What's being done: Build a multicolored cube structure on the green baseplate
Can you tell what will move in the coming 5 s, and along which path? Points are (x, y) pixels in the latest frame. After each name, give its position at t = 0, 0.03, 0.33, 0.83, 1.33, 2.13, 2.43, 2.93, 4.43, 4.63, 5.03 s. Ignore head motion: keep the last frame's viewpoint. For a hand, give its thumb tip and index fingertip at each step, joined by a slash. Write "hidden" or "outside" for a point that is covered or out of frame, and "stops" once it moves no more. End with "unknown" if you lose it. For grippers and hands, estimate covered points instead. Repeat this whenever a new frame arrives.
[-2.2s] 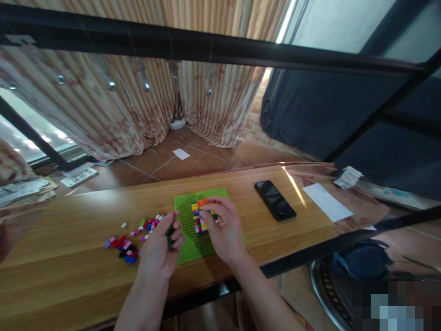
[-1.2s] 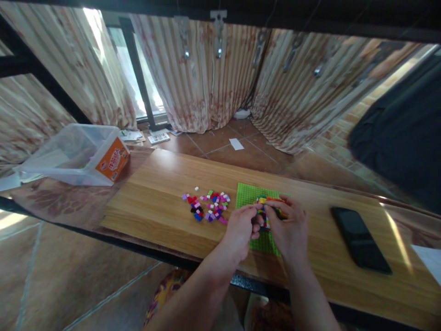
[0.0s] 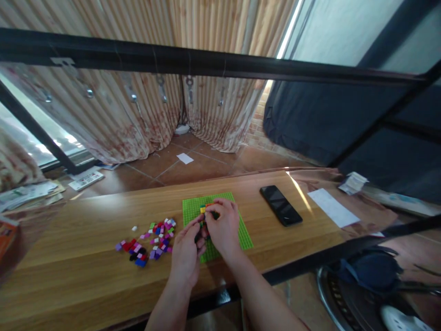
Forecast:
handful of small green bricks: (198, 235) (198, 236) (195, 236) (191, 237) (194, 237) hidden hidden hidden hidden hidden (187, 238)
left hand: (205, 223)/(206, 217) (205, 223)/(206, 217) (202, 221)/(203, 218) (202, 221)/(201, 210) (205, 221)/(203, 217) (196, 223)/(200, 220) (200, 225)/(206, 220) (204, 226)/(212, 217) (204, 226)/(214, 222) (193, 222)/(204, 223) (174, 220)/(191, 217)
right hand: (210, 211)/(204, 212) (210, 211)/(204, 212) (208, 214)/(202, 215) (203, 222)/(193, 223) (207, 217)/(204, 215) (216, 215)/(212, 212) (209, 220)/(206, 216) (209, 220)/(206, 215) (210, 216)/(209, 212) (211, 217)/(209, 214) (199, 227)/(195, 222)

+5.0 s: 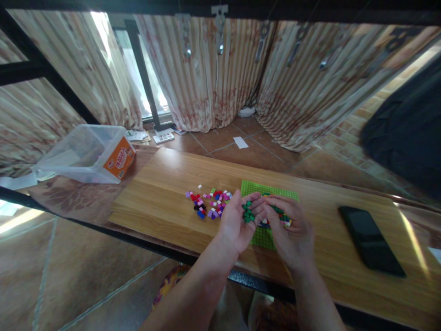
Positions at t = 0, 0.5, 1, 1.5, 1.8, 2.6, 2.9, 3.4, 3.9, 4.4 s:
left hand: (239, 191)/(259, 196) (243, 193)/(262, 201) (252, 201)/(258, 204) (263, 211)/(269, 210) (264, 211)/(271, 210) (267, 213)/(277, 217) (259, 202)/(270, 209) (242, 188)/(265, 205) (250, 197)/(258, 203) (263, 206)/(265, 210)
right hand: (267, 209)/(263, 202) (259, 211)/(252, 206) (283, 205)/(278, 204) (273, 208)/(270, 208) (276, 207)/(274, 206) (275, 205)/(274, 207) (276, 205)/(275, 206) (255, 214)/(248, 209) (286, 207)/(285, 204) (296, 210)/(298, 209)

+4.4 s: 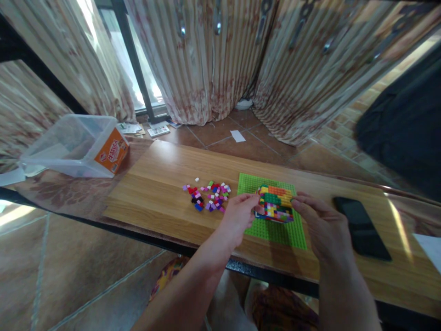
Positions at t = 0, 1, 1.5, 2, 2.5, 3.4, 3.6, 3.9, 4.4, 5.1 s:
left hand: (261, 197)/(263, 201) (263, 198)/(271, 194) (264, 200)/(274, 195) (247, 188)/(258, 191) (232, 176)/(253, 182) (258, 195)/(259, 195) (259, 196)/(263, 196) (260, 199)/(271, 200) (260, 199)/(270, 200) (257, 195)/(265, 200)
right hand: (292, 201)/(294, 200) (270, 191)/(269, 188) (268, 191)/(267, 189) (274, 192)/(272, 189) (253, 203)/(248, 198) (272, 195)/(266, 191) (266, 196)/(259, 193) (266, 196)/(258, 192) (270, 192)/(270, 188) (269, 192)/(268, 189)

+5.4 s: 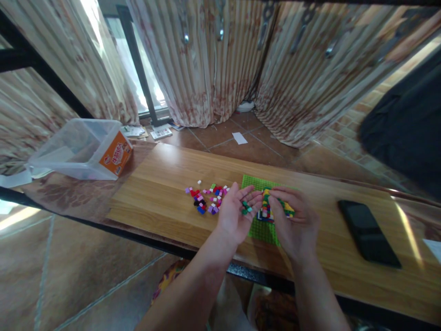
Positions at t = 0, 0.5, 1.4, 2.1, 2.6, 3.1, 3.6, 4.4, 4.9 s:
left hand: (235, 183)/(253, 188) (232, 179)/(254, 185) (269, 197)/(261, 206) (262, 199)/(264, 204) (263, 206)/(273, 208) (264, 206)/(274, 205) (265, 210)/(274, 206) (264, 205)/(273, 209) (235, 179)/(258, 188)
right hand: (273, 199)/(268, 195) (250, 209)/(244, 206) (267, 200)/(258, 195) (274, 200)/(272, 198) (271, 201)/(270, 200) (273, 200)/(271, 200) (273, 200)/(270, 198) (270, 196)/(270, 195) (261, 205)/(255, 201)

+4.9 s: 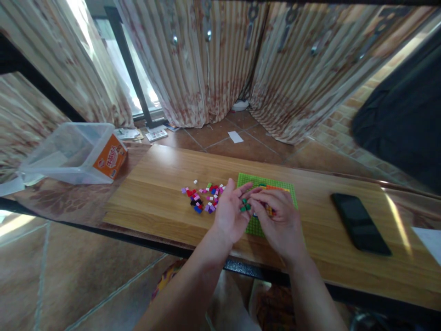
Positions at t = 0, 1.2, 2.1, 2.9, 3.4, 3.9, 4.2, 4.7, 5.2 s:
left hand: (230, 178)/(252, 185) (251, 193)/(255, 196) (254, 195)/(257, 198) (258, 203)/(265, 202) (255, 200)/(261, 202) (231, 179)/(251, 185) (233, 177)/(255, 187) (260, 196)/(258, 206) (258, 194)/(260, 204)
right hand: (256, 202)/(250, 198) (282, 193)/(281, 190) (286, 198)/(281, 195) (264, 199)/(263, 199) (264, 199)/(263, 200) (249, 210)/(243, 204) (245, 212)/(240, 210) (263, 202)/(259, 198) (272, 200)/(270, 198)

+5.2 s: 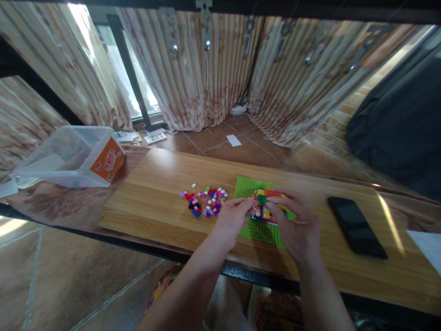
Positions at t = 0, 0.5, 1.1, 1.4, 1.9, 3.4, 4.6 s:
left hand: (257, 198)/(259, 208) (257, 208)/(264, 206) (254, 208)/(263, 208) (254, 210)/(264, 210) (242, 190)/(251, 195) (257, 209)/(263, 205) (263, 219)/(270, 217)
right hand: (270, 204)/(268, 202) (265, 205)/(265, 204) (265, 205)/(268, 200) (265, 205)/(268, 200) (279, 201)/(278, 196) (269, 206)/(268, 204) (285, 200)/(284, 195)

